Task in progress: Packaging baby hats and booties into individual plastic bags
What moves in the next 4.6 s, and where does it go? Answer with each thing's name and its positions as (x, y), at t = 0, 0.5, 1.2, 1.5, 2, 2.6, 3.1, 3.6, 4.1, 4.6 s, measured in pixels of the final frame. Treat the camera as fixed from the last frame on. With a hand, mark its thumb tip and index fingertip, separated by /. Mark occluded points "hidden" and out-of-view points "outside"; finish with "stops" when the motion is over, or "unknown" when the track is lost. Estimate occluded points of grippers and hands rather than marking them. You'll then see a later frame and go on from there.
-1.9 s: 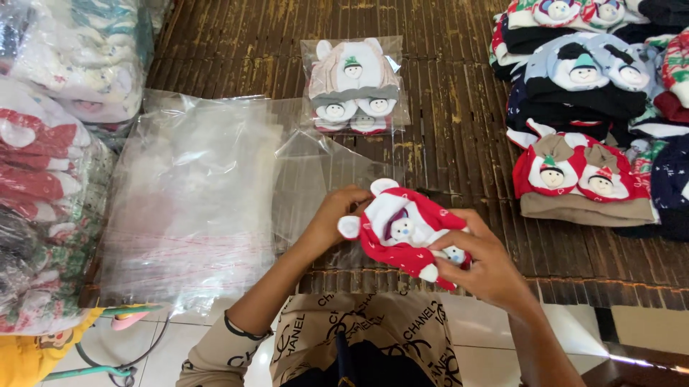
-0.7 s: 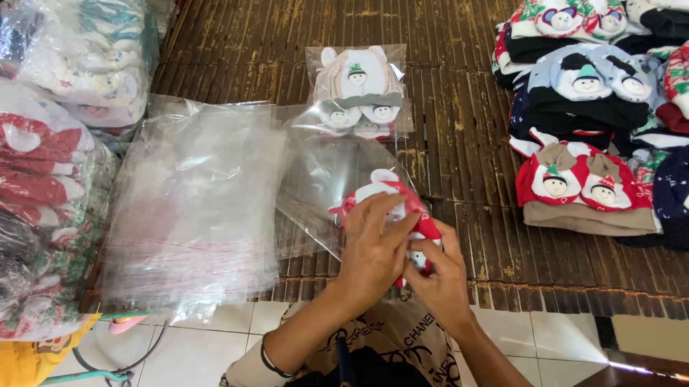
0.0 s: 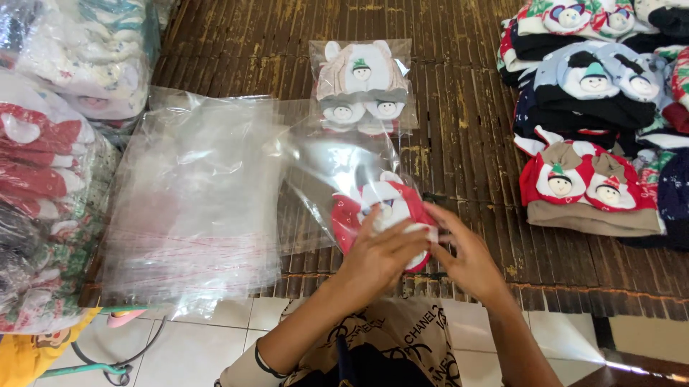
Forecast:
red and white bear-ear hat with booties set: (383, 224) (392, 239) (383, 230) (389, 230) (389, 212) (394, 230) (379, 208) (373, 194) (373, 190) (376, 194)
clear plastic bag: (355, 193) (370, 203) (363, 203) (375, 204) (375, 201) (389, 210) (379, 211) stops
left hand: (405, 254)/(430, 241) (378, 305)/(378, 240) (366, 283)/(369, 244) (365, 279)/(368, 246) (377, 258)/(387, 245) (405, 280)/(421, 247) (407, 280)/(426, 254) (409, 278)/(424, 251) (322, 253)/(325, 233) (333, 246)/(333, 247)
right hand: (430, 251)/(426, 202) (438, 277)/(435, 213) (423, 270)/(416, 228) (427, 269)/(422, 241) (444, 240)/(450, 231) (399, 303)/(404, 272) (375, 259)/(369, 232) (409, 228)/(390, 204) (488, 243)/(476, 237) (451, 209)/(452, 219)

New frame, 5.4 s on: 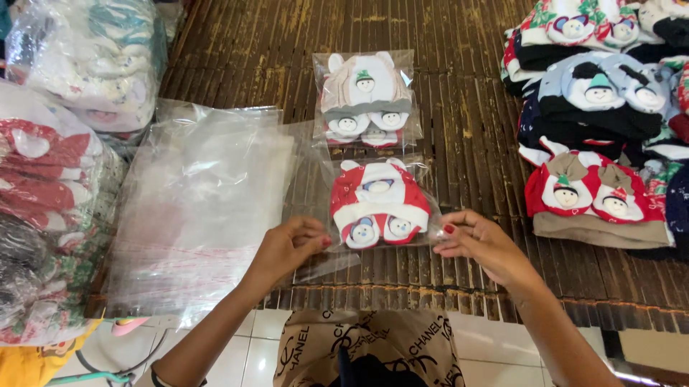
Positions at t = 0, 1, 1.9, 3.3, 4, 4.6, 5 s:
red and white bear-ear hat with booties set: (379, 202) (364, 73) (369, 84) (363, 80) stops
clear plastic bag: (379, 204) (365, 73) (370, 85) stops
red and white baby hat with tan brim: (595, 202) (595, 202) (595, 202) (589, 205) (524, 189) (396, 239) (383, 228)
red bootie with green-hatted snowman: (565, 187) (565, 187) (565, 187) (558, 194) (460, 222) (373, 246) (359, 230)
red bootie with red-hatted snowman: (616, 196) (616, 196) (616, 196) (618, 198) (508, 225) (417, 247) (401, 230)
left hand: (325, 241)/(321, 229) (319, 99)/(311, 69) (340, 115)/(313, 83) (386, 214)/(397, 164) (392, 229)/(411, 222) (371, 247)/(362, 198) (355, 232)/(334, 179)
right hand: (446, 228)/(441, 223) (422, 95)/(412, 73) (418, 104)/(416, 88) (577, 239)/(579, 197) (572, 198)/(560, 184) (435, 244)/(435, 230) (420, 228)/(419, 202)

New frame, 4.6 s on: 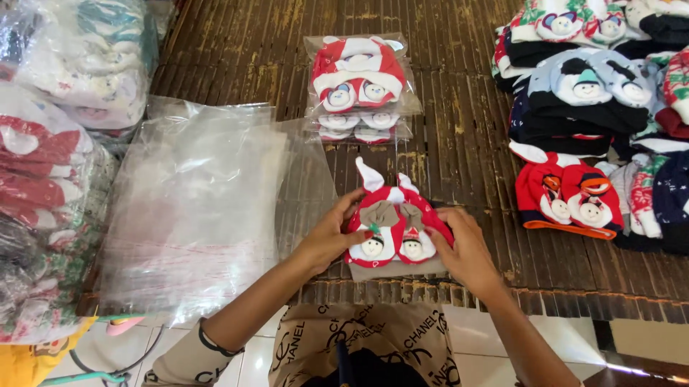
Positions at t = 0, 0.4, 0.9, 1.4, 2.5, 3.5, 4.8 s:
red and white baby hat with tan brim: (395, 228) (382, 216) (386, 213) (386, 213) (387, 204) (388, 207) (385, 210)
red bootie with green-hatted snowman: (372, 236) (359, 219) (363, 216) (364, 213) (382, 243) (374, 253) (373, 259)
red bootie with red-hatted snowman: (416, 235) (400, 218) (427, 198) (458, 199) stops
left hand: (371, 236)/(362, 189) (355, 221)/(334, 169) (357, 257)/(362, 233) (348, 235)/(353, 231) (365, 214)/(362, 208) (365, 251)/(360, 240) (363, 250)/(363, 243)
right hand: (432, 233)/(433, 220) (418, 217)/(417, 192) (447, 204)/(440, 191) (428, 238)/(421, 208) (401, 263)/(390, 242) (394, 272)/(387, 258) (438, 247)/(426, 238)

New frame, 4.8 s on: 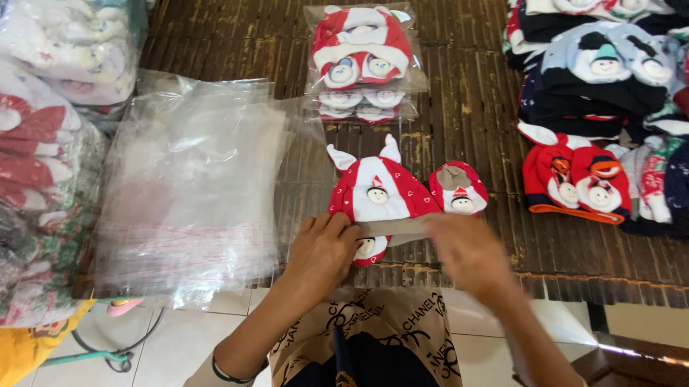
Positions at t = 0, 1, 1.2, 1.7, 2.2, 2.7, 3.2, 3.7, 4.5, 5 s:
red bootie with red-hatted snowman: (459, 190) (401, 237) (401, 234) (409, 230) (417, 229) (414, 228) (417, 226) (416, 226) (417, 232) (417, 232)
left hand: (357, 239)/(358, 231) (391, 200)/(394, 198) (401, 206)/(404, 203) (389, 221)/(403, 211) (394, 220)/(405, 213) (386, 253)/(399, 221) (359, 253)/(362, 246) (363, 238)/(368, 225) (356, 238)/(368, 218) (355, 233)/(364, 216)
right hand: (436, 235)/(424, 226) (403, 255)/(393, 243) (398, 243)/(391, 233) (415, 244)/(411, 219) (412, 238)/(416, 235) (419, 233)/(419, 228) (419, 234)/(425, 215) (416, 235)/(423, 216) (379, 255)/(381, 243) (372, 260)/(373, 254)

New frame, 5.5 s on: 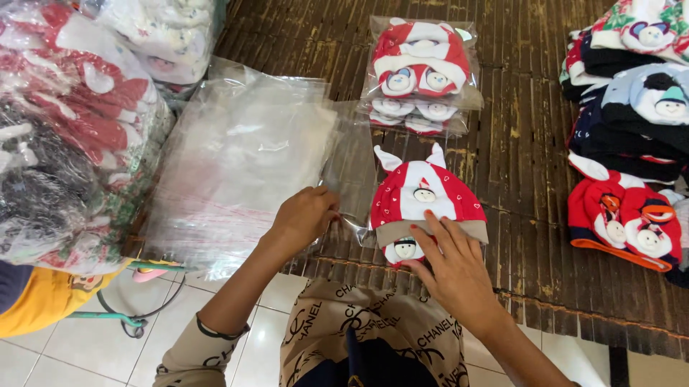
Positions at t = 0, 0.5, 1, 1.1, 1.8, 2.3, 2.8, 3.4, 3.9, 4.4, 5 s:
red and white baby hat with tan brim: (426, 200) (431, 199) (431, 199) (431, 199) (430, 208) (464, 229) (456, 225) (465, 224) (524, 252) (471, 249) (463, 228)
red bootie with green-hatted snowman: (404, 248) (404, 248) (404, 248) (404, 248) (403, 260) (444, 282) (448, 281) hidden hidden hidden hidden
red bootie with red-hatted snowman: (455, 247) (455, 247) (455, 247) (455, 247) (460, 257) (498, 267) (487, 269) (497, 267) (507, 274) (518, 282) (484, 276)
clear plastic bag: (339, 174) (369, 143) (383, 170) (385, 169) (363, 131) (422, 178) (413, 175) (392, 176) (390, 185) (397, 183) (410, 181)
left hand: (333, 211)/(330, 211) (380, 200)/(380, 205) (405, 230)/(409, 213) (392, 216)/(397, 209) (381, 178)/(380, 184) (445, 222)/(455, 204) (446, 224)/(456, 205) (432, 192)/(442, 180) (428, 224)/(437, 223) (435, 208)/(458, 183) (443, 233)/(466, 191)
right hand: (406, 264)/(416, 228) (416, 244)/(420, 200) (446, 220)/(440, 220) (458, 222)/(451, 217) (467, 228)/(475, 207) (506, 234)/(517, 219) (431, 284)/(467, 239) (474, 264)/(474, 242) (537, 300)/(556, 269) (492, 286)/(485, 259) (456, 271)/(464, 249)

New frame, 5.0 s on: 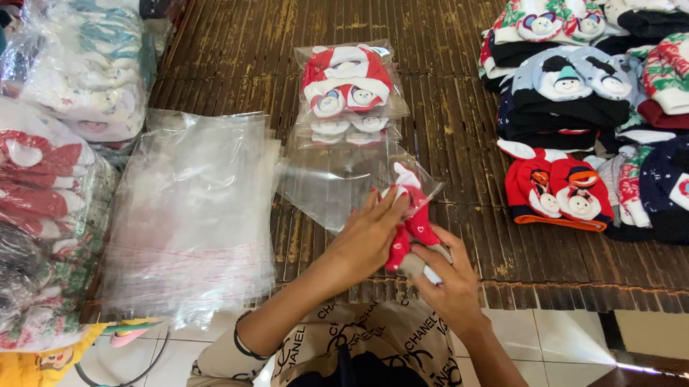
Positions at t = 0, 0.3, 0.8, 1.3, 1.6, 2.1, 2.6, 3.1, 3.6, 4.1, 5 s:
red and white baby hat with tan brim: (409, 226) (381, 222) (391, 226) (382, 223) (393, 223) (402, 219) (411, 215) (390, 192) (389, 186) stops
red bootie with green-hatted snowman: hidden hidden hidden hidden hidden hidden hidden hidden (384, 231) (383, 231) (371, 225)
red bootie with red-hatted snowman: (435, 266) (431, 264) (424, 262) (417, 260) (424, 256) (436, 256) (430, 244) (425, 231) (419, 219) (420, 219) (411, 220)
clear plastic bag: (353, 191) (349, 190) (378, 212) (380, 216) (397, 215) (401, 213) (406, 217) (392, 205) (392, 207) (393, 205) (388, 199)
left hand: (393, 234)/(406, 192) (405, 256)/(413, 201) (436, 287)/(458, 241) (388, 282)/(399, 240) (393, 283)/(402, 240) (417, 263)/(420, 229) (404, 293)/(411, 251) (393, 290)/(420, 245) (381, 277)/(382, 239) (354, 235)/(330, 195) (337, 237)/(321, 198)
right hand: (414, 267)/(417, 245) (406, 275)/(408, 259) (411, 273)/(422, 246) (422, 265)/(419, 234) (413, 302)/(419, 254) (425, 282)/(423, 269) (389, 282)/(396, 237) (380, 241)/(373, 210) (435, 298)/(427, 266) (450, 205)/(449, 210) (454, 225)/(454, 232)

